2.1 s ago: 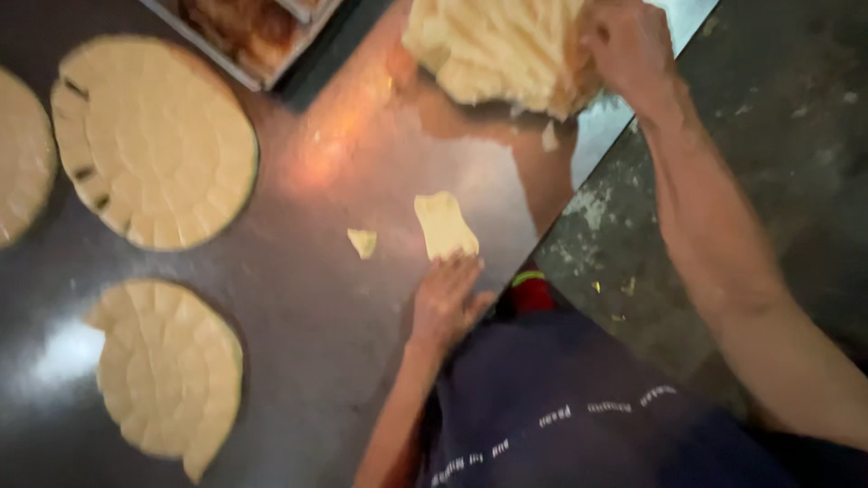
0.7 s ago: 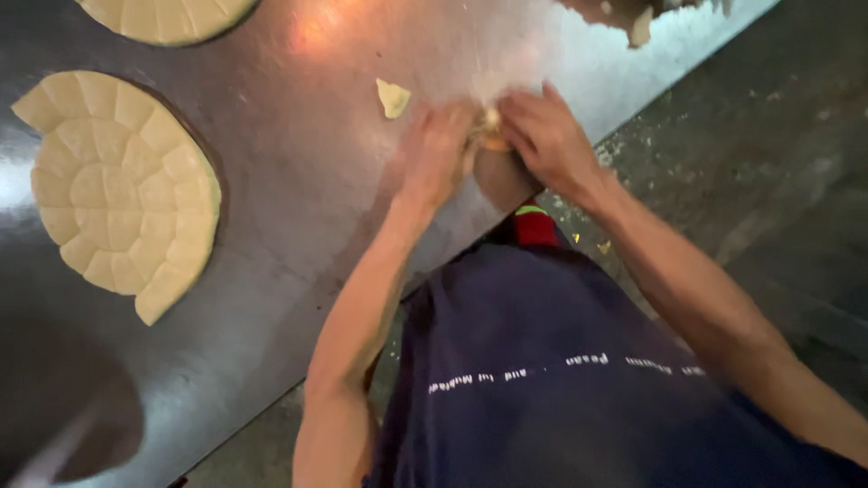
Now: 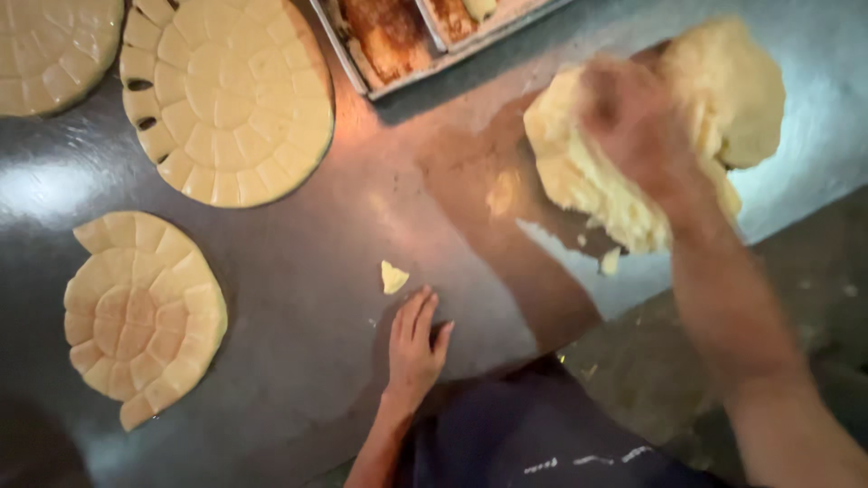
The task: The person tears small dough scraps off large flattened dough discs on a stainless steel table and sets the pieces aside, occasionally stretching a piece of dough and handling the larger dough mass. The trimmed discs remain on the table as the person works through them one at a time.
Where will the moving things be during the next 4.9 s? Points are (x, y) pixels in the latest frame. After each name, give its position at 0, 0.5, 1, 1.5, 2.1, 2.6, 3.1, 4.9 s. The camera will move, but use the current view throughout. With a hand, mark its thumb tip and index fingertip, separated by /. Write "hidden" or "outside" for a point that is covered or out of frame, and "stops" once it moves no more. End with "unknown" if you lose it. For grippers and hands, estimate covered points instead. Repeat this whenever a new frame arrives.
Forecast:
scored dough disc: (144, 314) (144, 314) (144, 314) (144, 314) (141, 293) (171, 273) (140, 313) (140, 313)
small dough piece: hidden hidden hidden hidden hidden (172, 433) (227, 378) (479, 280)
left hand: (453, 323)/(437, 295) (457, 317)/(445, 294) (400, 294)/(386, 279) (131, 343)/(109, 348) (182, 349)/(172, 354) (150, 465)/(148, 464) (219, 396)/(206, 386) (475, 305)/(476, 274)

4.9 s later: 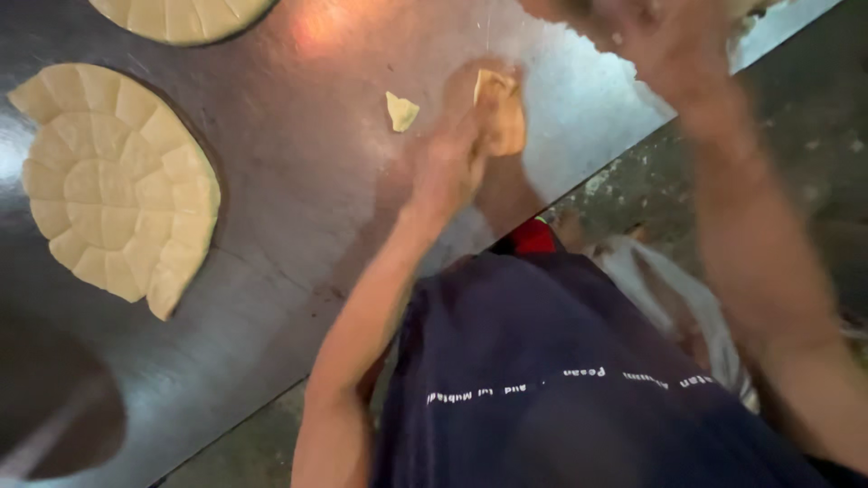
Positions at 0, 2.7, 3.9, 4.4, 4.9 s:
scored dough disc: (119, 183) (119, 183) outside (240, 268) (251, 248)
left hand: (496, 144)/(495, 104) (430, 144)/(415, 120) outside (304, 303)/(290, 282) (325, 190)/(321, 153)
right hand: (575, 52)/outside outside unknown

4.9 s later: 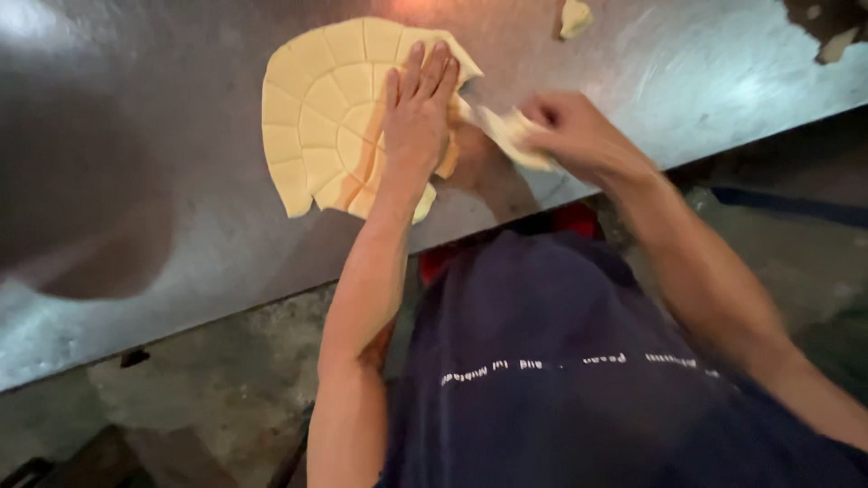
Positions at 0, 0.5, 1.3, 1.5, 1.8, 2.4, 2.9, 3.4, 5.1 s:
small dough piece: (515, 137) (659, 55) (703, 56) outside (676, 45) (633, 78) (640, 96) (632, 101) hidden
left hand: (439, 96)/(453, 55) (645, 66)/(647, 46) outside outside (663, 134)/(683, 80) (608, 178)/(634, 123) (616, 99)/(633, 79) (620, 105)/(623, 72) (485, 200)/(476, 186)
right hand: (518, 140)/(546, 129) (684, 61)/(703, 44) (780, 45)/(745, 68) (758, 61)/(772, 33) unknown

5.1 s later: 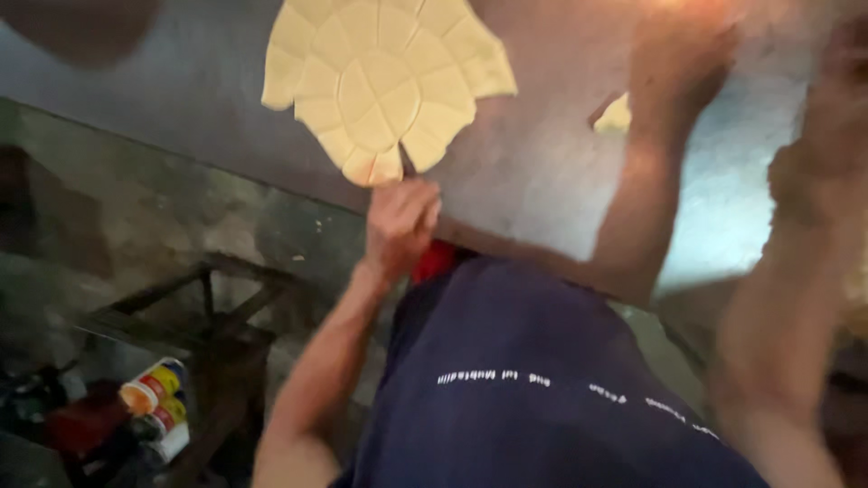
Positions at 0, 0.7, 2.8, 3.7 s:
small dough piece: hidden (449, 230) (624, 193) (618, 198)
left hand: (433, 206)/(431, 192) (446, 196)/(452, 196) (582, 231)/(611, 207) (576, 215)/(608, 193)
right hand: (786, 68)/(792, 57) (481, 156)/(463, 132) (726, 228)/(762, 214) (617, 225)/(627, 208)

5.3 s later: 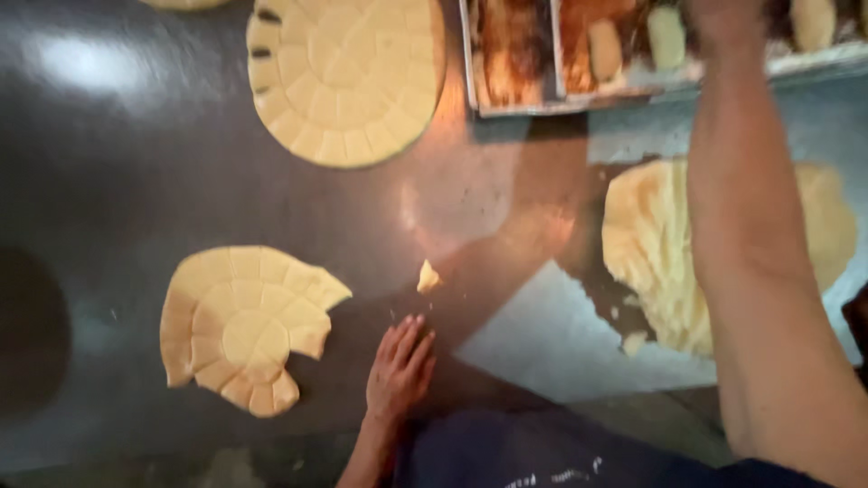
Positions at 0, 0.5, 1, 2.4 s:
left hand: (430, 355)/(430, 331) (428, 347)/(426, 324) (430, 354)/(426, 336) (465, 382)/(465, 377)

